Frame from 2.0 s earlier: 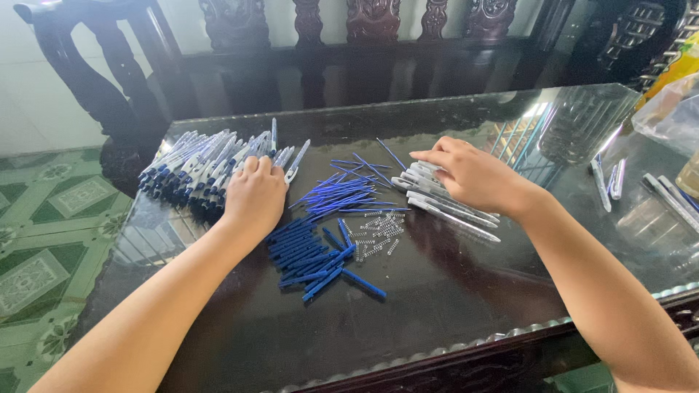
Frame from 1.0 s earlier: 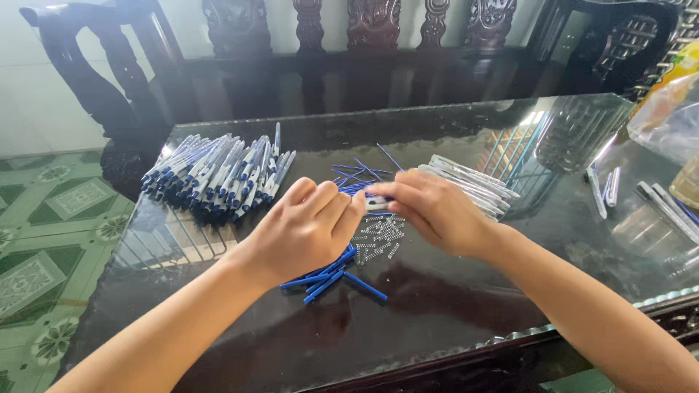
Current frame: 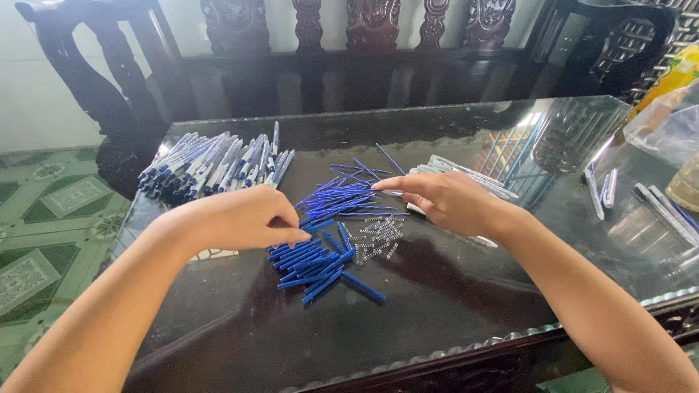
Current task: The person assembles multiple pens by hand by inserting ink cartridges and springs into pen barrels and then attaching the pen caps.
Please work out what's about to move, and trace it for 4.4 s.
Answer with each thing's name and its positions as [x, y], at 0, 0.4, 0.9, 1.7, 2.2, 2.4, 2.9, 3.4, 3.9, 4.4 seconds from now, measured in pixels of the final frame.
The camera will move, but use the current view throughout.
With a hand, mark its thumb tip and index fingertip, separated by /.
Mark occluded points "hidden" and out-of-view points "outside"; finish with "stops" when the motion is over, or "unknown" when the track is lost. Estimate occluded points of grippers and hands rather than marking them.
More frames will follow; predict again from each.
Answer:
clear and blue pen: [413, 200] [411, 207] [408, 215] [428, 171] hidden hidden hidden hidden hidden hidden
clear and blue pen: hidden hidden [287, 160] [285, 169] [368, 203] [369, 206] [366, 211] [362, 220] [358, 220] [401, 198]
left hand: [295, 234]/[288, 251] [338, 222]/[333, 209] [310, 199]/[305, 196] [274, 197]/[263, 181] [349, 202]/[334, 216] [358, 204]/[344, 212] [353, 210]/[340, 216] [344, 227]/[337, 230] [339, 222]/[328, 242] [309, 244]/[287, 255]
right hand: [403, 193]/[375, 185] [396, 211]/[362, 203] [413, 217]/[402, 219] [448, 184]/[426, 165] [372, 221]/[364, 177] [384, 210]/[360, 189] [382, 213]/[366, 201] [377, 218]/[351, 212] [388, 220]/[352, 217] [398, 201]/[385, 197]

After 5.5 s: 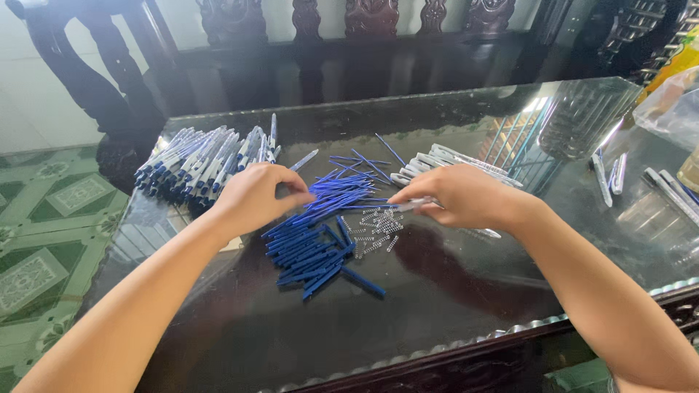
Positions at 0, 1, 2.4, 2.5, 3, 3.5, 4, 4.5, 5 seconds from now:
clear and blue pen: [299, 164] [331, 154] [398, 182] [402, 185] [390, 201] [418, 199] [428, 166] hidden hidden
clear and blue pen: hidden hidden hidden hidden hidden hidden [265, 153] [337, 162] [358, 198]
left hand: [308, 200]/[305, 197] [295, 167]/[295, 168] [292, 206]/[286, 228] [293, 218]/[289, 240] [328, 209]/[317, 220] [310, 203]/[307, 178] [278, 190]/[268, 179] [304, 169]/[302, 170] [343, 190]/[326, 200]
right hand: [419, 210]/[398, 209] [411, 167]/[403, 130] [410, 179]/[383, 173] [414, 178]/[380, 177] [397, 209]/[373, 200] [420, 196]/[408, 205] [438, 178]/[419, 160] [393, 182]/[382, 132] [376, 197]/[372, 196]

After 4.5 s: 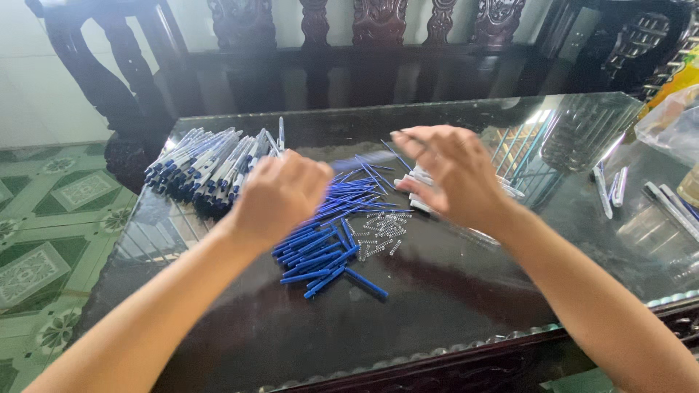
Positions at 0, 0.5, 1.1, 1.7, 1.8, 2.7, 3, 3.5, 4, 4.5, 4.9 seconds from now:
clear and blue pen: [347, 165] [368, 200] [371, 210] [412, 185] [412, 190] [413, 203] [402, 195] [401, 213] [429, 174] hidden hidden
clear and blue pen: [281, 133] [281, 133] [281, 133] [281, 133] [281, 133] [281, 133] [281, 133] [281, 133] [281, 133] [308, 116] [323, 107]
left hand: [315, 171]/[313, 172] [353, 192]/[337, 201] [362, 209]/[338, 214] [308, 229]/[298, 235] [313, 238]/[303, 241] [309, 184]/[312, 196] [319, 193]/[322, 202] [310, 187]/[315, 196] [308, 182]/[305, 166] [296, 141]/[278, 135] [311, 121]/[303, 115]
right hand: [400, 186]/[392, 138] [384, 199]/[380, 198] [383, 216]/[377, 208] [419, 187]/[383, 173] [421, 188]/[381, 174] [420, 205]/[398, 206] [393, 208]/[394, 201] [398, 225]/[405, 231] [434, 185]/[430, 174] [432, 177]/[430, 162] [423, 173]/[417, 153]

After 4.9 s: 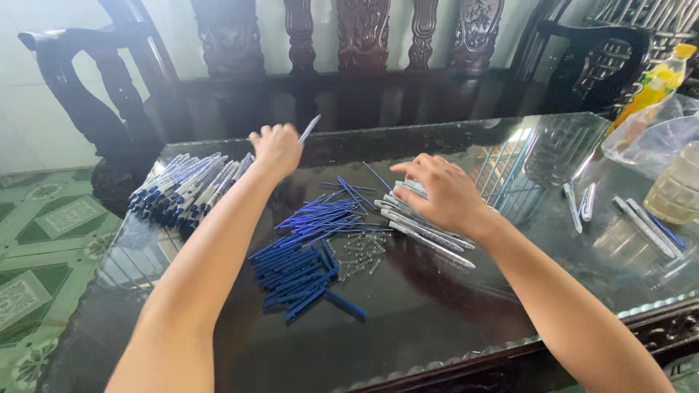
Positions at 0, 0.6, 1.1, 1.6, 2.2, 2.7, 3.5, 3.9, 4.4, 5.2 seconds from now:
clear and blue pen: [307, 131] [342, 247] [340, 247] [376, 228] [336, 243] [381, 225] [400, 197] hidden hidden hidden
clear and blue pen: hidden hidden hidden hidden hidden hidden hidden [251, 189] [288, 184] [338, 252]
clear and blue pen: hidden [267, 191] [267, 191] [267, 191] [267, 191] [267, 191] [267, 191] [266, 195] [263, 198] [251, 208]
left hand: [296, 144]/[289, 139] [330, 249]/[331, 240] [337, 254]/[314, 255] [287, 248]/[273, 258] [330, 252]/[325, 252] [284, 213]/[280, 217] [260, 228]/[239, 207] [252, 217]/[240, 206] [276, 202]/[270, 205] [332, 257]/[311, 260]
right hand: [399, 192]/[394, 173] [349, 250]/[352, 241] [346, 249]/[344, 247] [388, 221]/[347, 209] [364, 231]/[333, 232] [398, 221]/[370, 227] [415, 206]/[396, 192] [404, 206]/[393, 189] [385, 204]/[377, 171] [357, 252]/[343, 245]

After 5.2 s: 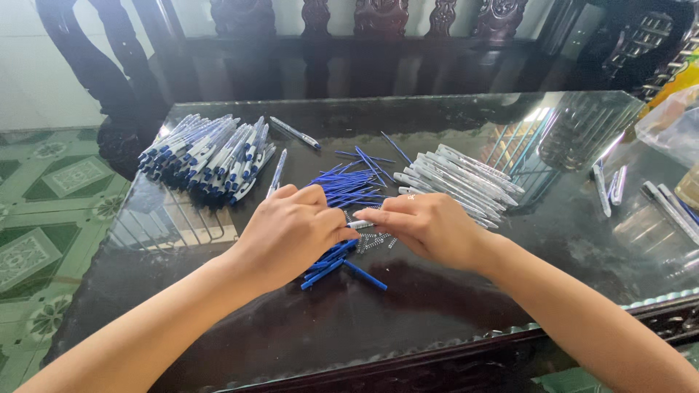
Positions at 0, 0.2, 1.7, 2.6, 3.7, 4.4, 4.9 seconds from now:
clear and blue pen: [359, 224] [363, 219] [415, 203] hidden hidden hidden hidden
clear and blue pen: [277, 174] [277, 174] [277, 174] [298, 145] [341, 225] [385, 203] [425, 192]
left hand: [353, 229]/[331, 232] [353, 227]/[336, 242] [306, 185]/[299, 187] [271, 171]/[275, 169] [326, 226]/[302, 239] [332, 206]/[326, 217] [308, 200]/[302, 186]
right hand: [380, 225]/[364, 217] [382, 220]/[363, 210] [428, 202]/[402, 208] [419, 173]/[405, 141] [396, 221]/[355, 217] [405, 210]/[377, 200] [426, 192]/[411, 195]

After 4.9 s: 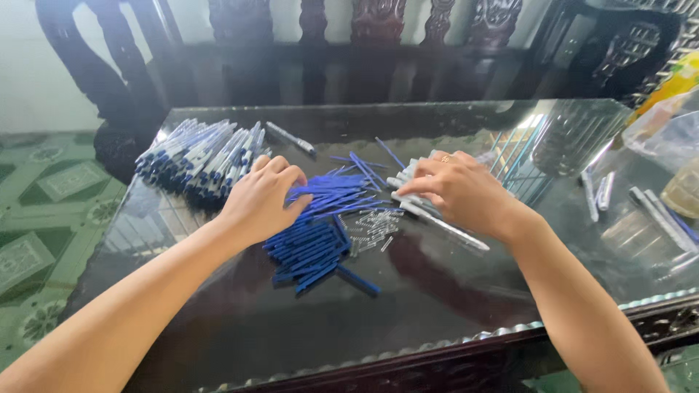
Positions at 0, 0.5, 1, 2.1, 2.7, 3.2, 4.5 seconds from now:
clear and blue pen: [417, 193] [434, 165] hidden hidden hidden hidden hidden
clear and blue pen: [291, 138] [279, 125] [393, 195] [407, 188] [396, 197] [404, 201] hidden
left hand: [305, 202]/[299, 188] [302, 149]/[307, 153] [375, 211]/[383, 202] [300, 193]/[294, 223] [330, 210]/[327, 199] [299, 184]/[296, 177] [291, 176]/[293, 177]
right hand: [421, 194]/[406, 198] [442, 173]/[417, 159] [378, 208]/[370, 185] [416, 183]/[381, 178] [400, 198]/[361, 194] [412, 201]/[396, 199] [379, 209]/[370, 153]

